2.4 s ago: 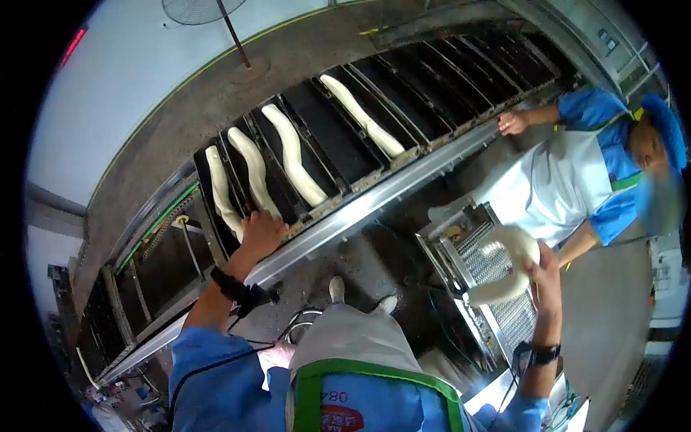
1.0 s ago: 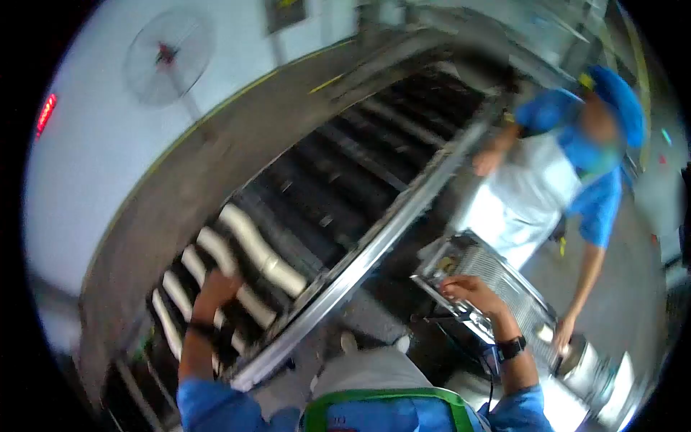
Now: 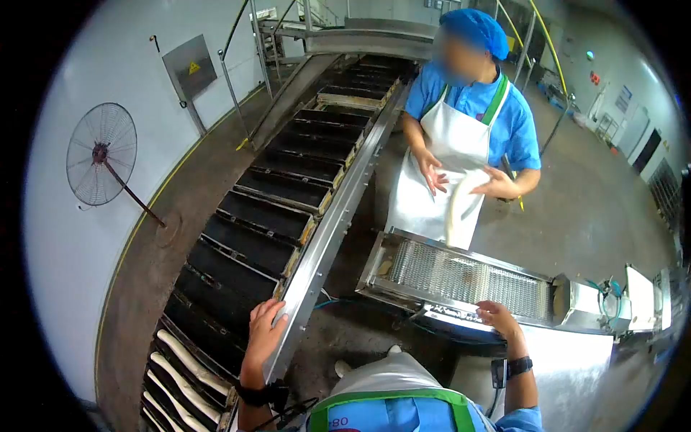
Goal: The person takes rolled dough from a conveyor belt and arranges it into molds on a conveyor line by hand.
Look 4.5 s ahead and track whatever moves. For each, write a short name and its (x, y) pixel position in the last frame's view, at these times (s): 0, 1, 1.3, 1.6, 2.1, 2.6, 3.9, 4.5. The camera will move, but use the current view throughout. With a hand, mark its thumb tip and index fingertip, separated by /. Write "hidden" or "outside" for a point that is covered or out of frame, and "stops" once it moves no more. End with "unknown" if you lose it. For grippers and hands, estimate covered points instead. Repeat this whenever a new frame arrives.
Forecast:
rolled dough log: hidden (548, 245) (548, 245) (548, 245) (535, 248) (524, 247) (299, 94) (342, 98)
left hand: (285, 319)/(282, 306) (341, 248)/(338, 239) (347, 229)/(347, 226) (362, 223)/(361, 216) (372, 232)/(367, 223) (381, 238)/(374, 227) (286, 231)/(281, 219) (294, 229)/(292, 217)
right hand: (478, 311)/(477, 306) (490, 248)/(490, 246) (495, 259)/(498, 257) (518, 271)/(523, 270) (550, 267)/(555, 251) (541, 258)/(542, 252) (309, 93)/(313, 98) (360, 95)/(361, 98)

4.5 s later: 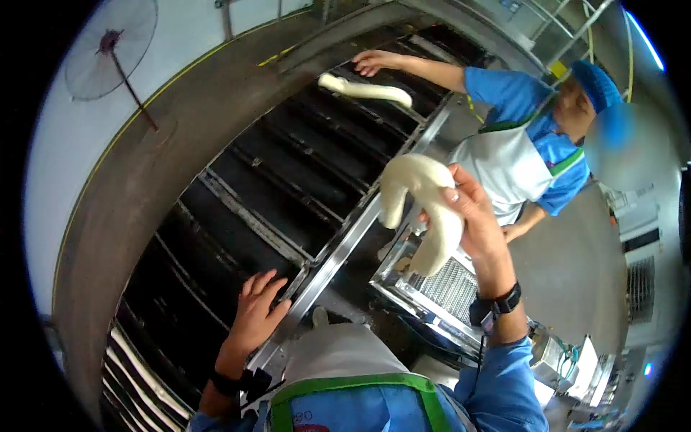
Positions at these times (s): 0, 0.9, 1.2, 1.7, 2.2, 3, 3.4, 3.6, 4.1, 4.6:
rolled dough log: (423, 184) (264, 206) (286, 197) (260, 211) stops
rolled dough log: hidden hidden (510, 316) (470, 308) (455, 252) (296, 185) stops
rolled dough log: hidden hidden hidden hidden hidden hidden hidden hidden (528, 338) (539, 353)
left hand: (285, 303)/(282, 283) (278, 275)/(275, 254) (307, 245)/(312, 231) (309, 267)/(310, 250) (326, 275)/(310, 250) (335, 275)/(331, 263) (307, 277)/(298, 252) (314, 285)/(298, 266) (303, 315)/(296, 293) (278, 284)/(279, 284)
right hand: (450, 188)/(441, 179) (366, 235)/(364, 220) (448, 290)/(446, 288) (485, 328)/(490, 314) (470, 256)/(467, 249) (410, 247)/(410, 236) (470, 336)/(474, 332) (485, 351)/(487, 350) (516, 340)/(520, 336) (537, 358)/(542, 352)

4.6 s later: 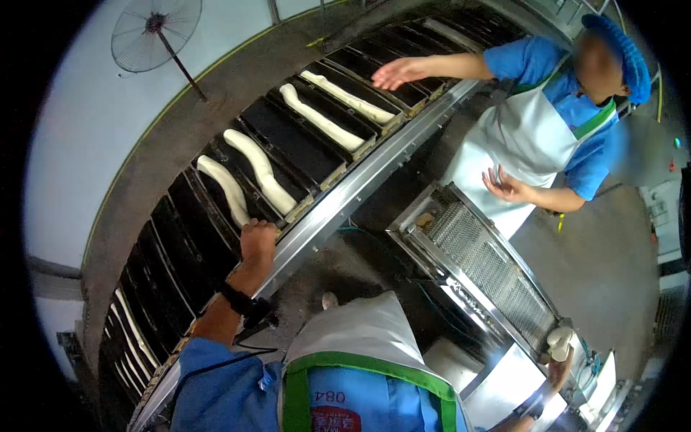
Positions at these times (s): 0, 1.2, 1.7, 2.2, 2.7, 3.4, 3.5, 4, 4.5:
rolled dough log: (560, 341) (266, 161) (173, 221) stops
rolled dough log: hidden hidden hidden (562, 299) (562, 299) (538, 305) (536, 302) (551, 217) (418, 99)
left hand: (266, 236)/(267, 236) (279, 234)/(273, 220) (274, 204)/(267, 194) (289, 197)/(280, 188) (370, 197)/(370, 177) (450, 210)/(445, 192) (449, 204)/(443, 186) (468, 164)/(460, 145) (454, 125)/(435, 115)
right hand: (559, 348)/(565, 341) (292, 189)/(296, 168) (401, 208)/(403, 204) (464, 232)/(465, 227) (499, 257)/(499, 254) (548, 322)/(553, 317) (548, 316)/(553, 311) (563, 206)/(560, 204) (470, 78)/(467, 77)

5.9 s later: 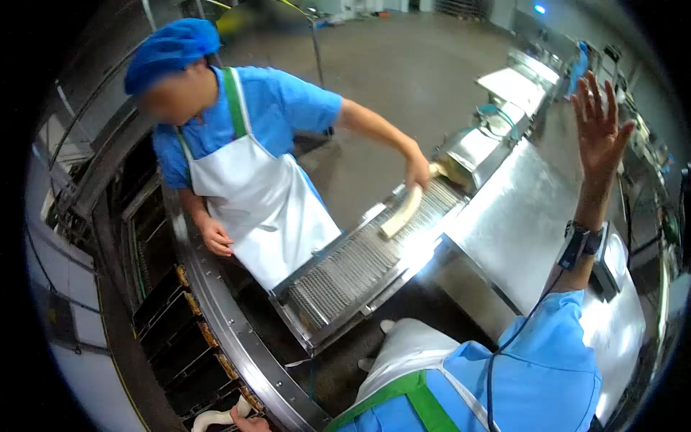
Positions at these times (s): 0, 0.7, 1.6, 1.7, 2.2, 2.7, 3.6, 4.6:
rolled dough log: hidden hidden (417, 201) (417, 201) (417, 201) (408, 217) (142, 418) outside
left hand: (236, 406)/(238, 400) (237, 405)/(236, 401) (229, 412)/(237, 401) (229, 412)/(237, 403) (241, 410)/(235, 409) (225, 406)/(229, 403) (238, 431)/(239, 427) outside/(250, 431)
right hand: (634, 125)/(603, 82) (398, 263)/(396, 249) (373, 268)/(372, 253) (373, 267)/(370, 251) (406, 228)/(411, 223) (431, 196)/(427, 193) (155, 383)/(157, 372) (232, 409)/(226, 406)

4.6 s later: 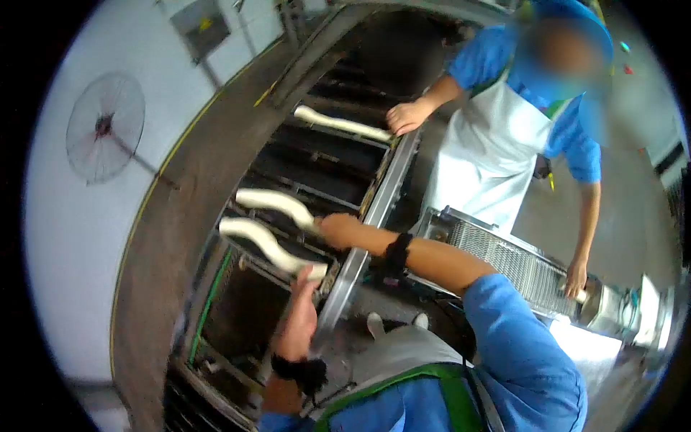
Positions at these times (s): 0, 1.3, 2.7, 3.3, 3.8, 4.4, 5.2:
rolled dough log: (281, 205) (252, 259) stops
rolled dough log: hidden hidden (582, 247) (576, 225) (431, 102) (295, 220) (395, 196)
left hand: (313, 282)/(310, 267) (348, 274)/(325, 258) (380, 208)/(363, 203) (355, 242)/(332, 238) (348, 281)/(318, 268) (325, 267)/(322, 251) unknown
right hand: (330, 238)/(323, 230) (522, 275)/(529, 258) (584, 258)/(589, 246) (586, 230)/(586, 224) (426, 103)/(404, 102) (451, 185)/(437, 186) unknown

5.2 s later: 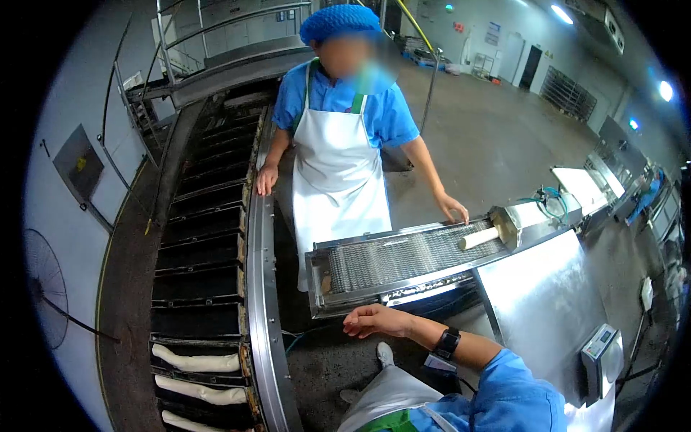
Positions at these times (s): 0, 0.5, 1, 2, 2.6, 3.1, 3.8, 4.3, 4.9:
rolled dough log: hidden hidden hidden hidden hidden hidden hidden (495, 223) (495, 248)

